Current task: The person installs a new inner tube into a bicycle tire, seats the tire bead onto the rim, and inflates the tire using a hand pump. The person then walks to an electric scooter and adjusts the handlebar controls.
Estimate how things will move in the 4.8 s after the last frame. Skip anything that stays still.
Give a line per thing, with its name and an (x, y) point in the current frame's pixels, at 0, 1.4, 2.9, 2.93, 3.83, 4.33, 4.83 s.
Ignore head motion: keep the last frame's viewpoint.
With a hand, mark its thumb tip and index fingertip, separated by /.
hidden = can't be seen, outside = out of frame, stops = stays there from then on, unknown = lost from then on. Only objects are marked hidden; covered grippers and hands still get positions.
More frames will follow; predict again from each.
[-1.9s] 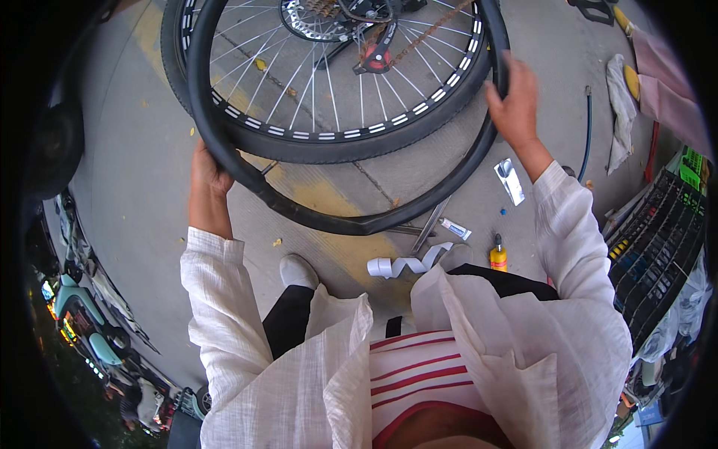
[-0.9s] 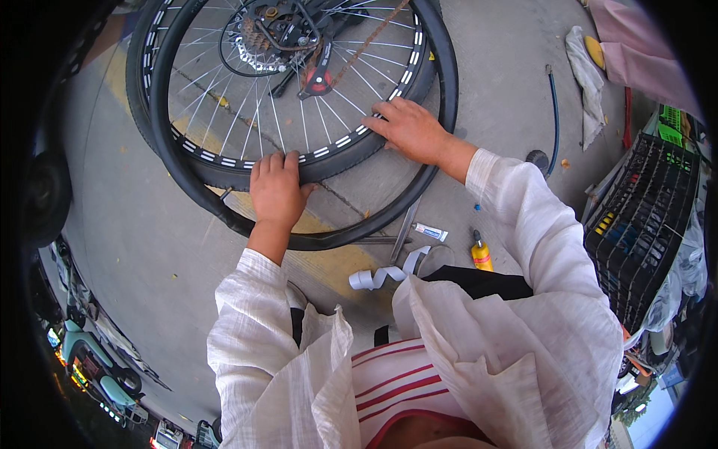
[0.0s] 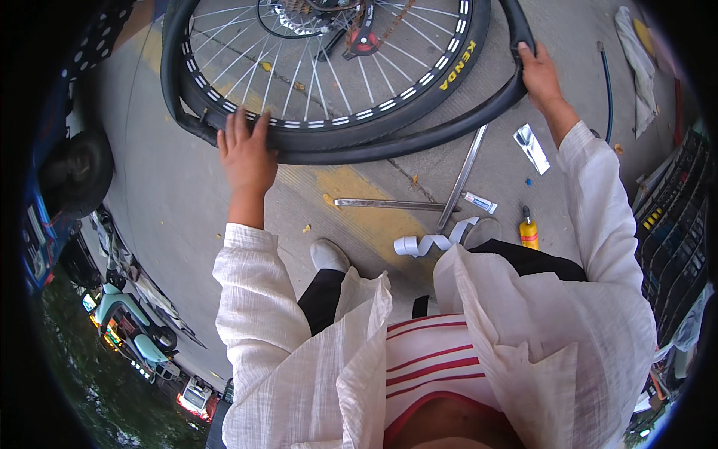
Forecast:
black rubber inner tube: (359, 154) (337, 223) (289, 156) (288, 155) (279, 118) (220, 156) (231, 136)
bicycle rear wheel with black Kenda tire: (314, 17) outside (307, 2) (305, 1) (279, 15) (240, 44) (246, 36)
left hand: (271, 150)/(265, 111) (269, 221)/(295, 183) (251, 113)/(263, 107) (252, 113)/(264, 107) (276, 120)/(285, 110) (287, 118)/(296, 107) (286, 121)/(296, 111)
right hand: (521, 44)/(526, 42) (445, 31)/outside (306, 124)/(298, 116) (305, 124)/(297, 116) (357, 122)/(361, 100) (290, 154)/(287, 146) (295, 143)/(291, 137)

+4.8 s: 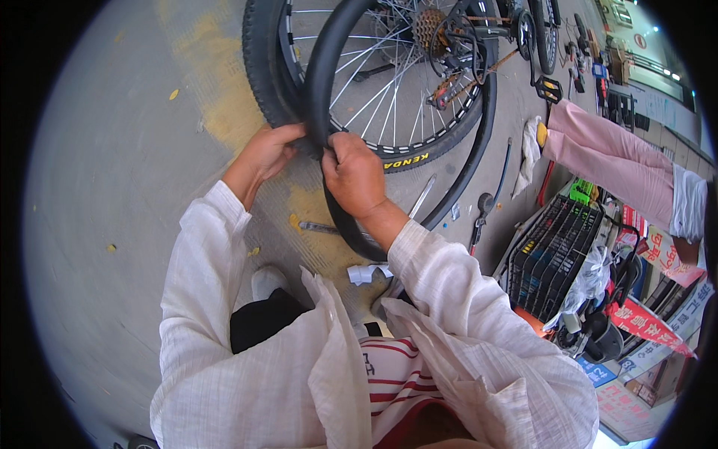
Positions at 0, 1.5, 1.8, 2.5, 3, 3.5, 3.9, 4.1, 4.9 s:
black rubber inner tube: (317, 112) (315, 119) (309, 118) (322, 122) (334, 131) (355, 119) (322, 108) (315, 106) (300, 107)
bicycle rear wheel with black Kenda tire: (398, 43) (407, 44) (407, 42) (402, 41) (395, 49) (370, 34) (393, 35) stops
left hand: (301, 125)/(313, 120) (302, 125)/(308, 125) (295, 126)/(301, 122) (303, 126)/(312, 124) (312, 109)/(321, 106) (327, 107)/(335, 102) (315, 111)/(326, 107) (307, 117)/(316, 113) (291, 128)/(298, 124)
right hand: (328, 154)/(333, 146) (328, 155)/(336, 151) (322, 154)/(329, 150) (334, 159)/(341, 154) (335, 170)/(348, 159) (351, 150)/(342, 134) (331, 145)/(330, 137) (326, 146)/(331, 138) (317, 148)/(326, 141)

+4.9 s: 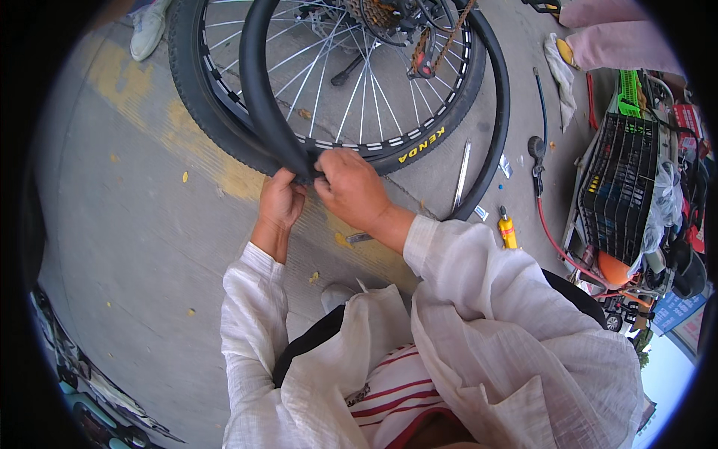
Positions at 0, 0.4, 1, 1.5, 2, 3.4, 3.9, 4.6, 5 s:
black rubber inner tube: (286, 148) (292, 146) (292, 149) (289, 150) (289, 152) (295, 147) (327, 154) (364, 160) (376, 144)
left hand: (296, 162)/(302, 154) (294, 161)/(298, 149) (295, 163)/(300, 153) (297, 163)/(305, 155) (296, 167)/(303, 158) (304, 152)/(300, 146) (308, 147)/(299, 145) (294, 156)/(292, 156) (334, 199)/(337, 175)
right hand: (322, 177)/(326, 167) (330, 177)/(333, 168) (328, 179)/(333, 168) (329, 178)/(333, 168) (325, 180)/(332, 168) (331, 174)/(341, 146) (383, 141)/(383, 126) (395, 163)/(393, 139) (395, 151)/(398, 143)

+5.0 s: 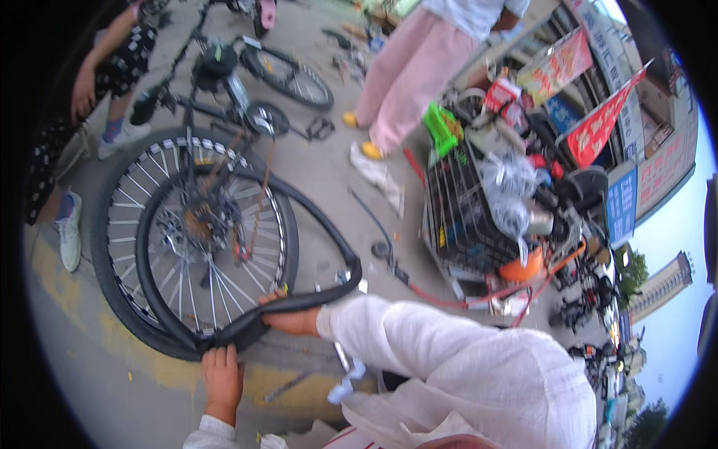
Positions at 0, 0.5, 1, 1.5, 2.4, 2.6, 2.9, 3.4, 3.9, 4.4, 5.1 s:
black rubber inner tube: (252, 318) (233, 321) (238, 309) (170, 309) (171, 312) (169, 317) (216, 344) (224, 346) (231, 355) (237, 349) (244, 332)
bicycle rear wheel with black Kenda tire: (196, 230) (190, 234) (190, 248) (188, 245) (186, 250) (187, 246) (193, 245) (197, 242) stops
left hand: (243, 367)/(234, 348) (227, 359)/(223, 337) (236, 347)/(237, 336) (249, 336)/(240, 318) (243, 342)/(239, 336) (243, 350)/(238, 342) (248, 364)/(237, 353) (203, 342)/(193, 338) (204, 347)/(197, 341) (206, 343)/(200, 339) (259, 368)/(247, 343)
right hand: (270, 318)/(269, 311) (272, 341)/(258, 323) (271, 343)/(264, 329) (192, 355)/(194, 324) (194, 333)/(197, 326) (205, 332)/(202, 327) (208, 325)/(202, 322) (209, 332)/(202, 334) (211, 329)/(205, 332) (213, 323)/(204, 328) (275, 327)/(259, 314)

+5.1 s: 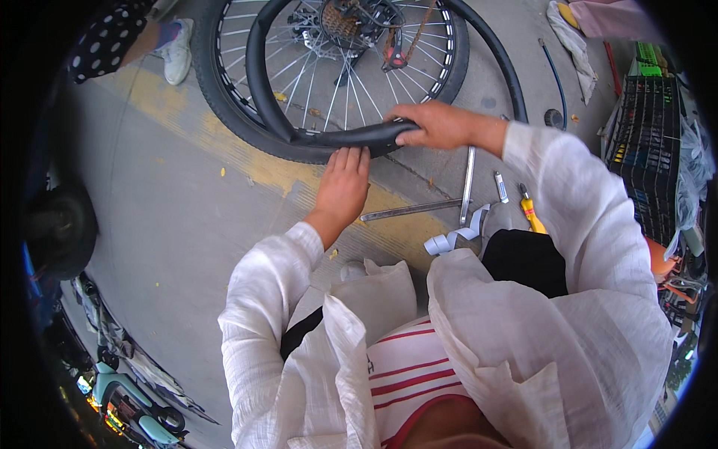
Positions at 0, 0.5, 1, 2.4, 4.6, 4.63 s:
black rubber inner tube: (365, 137) (346, 127) (362, 131) (391, 115) (545, 148) (545, 148)
bicycle rear wheel with black Kenda tire: (337, 31) (324, 37) (326, 34) (323, 42) (514, 66) (514, 66)
left hand: (366, 179)/(364, 150) (363, 164)/(352, 147) (347, 170)/(338, 148) (404, 156)/(389, 126) (580, 326)/(602, 308) (584, 332)/(606, 315)
right hand: (403, 142)/(390, 122) (382, 113)/(363, 112) (390, 130)/(365, 117) (421, 103)/(419, 100) (601, 194)/(618, 174) (566, 175)/(578, 150)

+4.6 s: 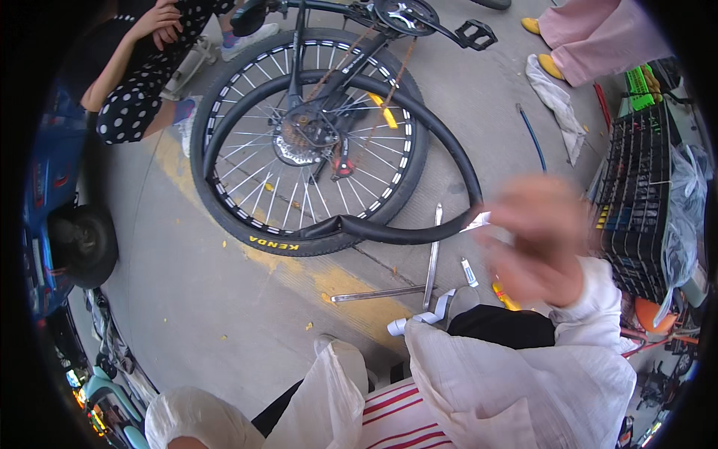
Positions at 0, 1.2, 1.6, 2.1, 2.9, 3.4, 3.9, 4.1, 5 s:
black rubber inner tube: (387, 235) (375, 207) (366, 226) (341, 256) (364, 213) (370, 237) (365, 221) (363, 222) (378, 239)
bicycle rear wheel with black Kenda tire: (305, 137) (310, 132) (310, 136) (309, 136) (311, 131) (319, 144) (317, 144) (316, 147) (326, 158)
left hand: outside (367, 242)/(354, 224) (315, 250)/(313, 235) (305, 266)/(306, 250) (340, 250)/(334, 234) (321, 258)/(317, 244) (354, 261)/(349, 241) (357, 253)/(349, 234) (338, 264)/(333, 253)
right hand: (475, 257)/(482, 218) (383, 199)/(372, 196) (389, 231)/(374, 196) (404, 243)/(393, 235) (378, 200)/(366, 203) (405, 252)/(385, 222) (402, 213)/(387, 202) (396, 216)/(377, 206) (402, 245)/(394, 227)

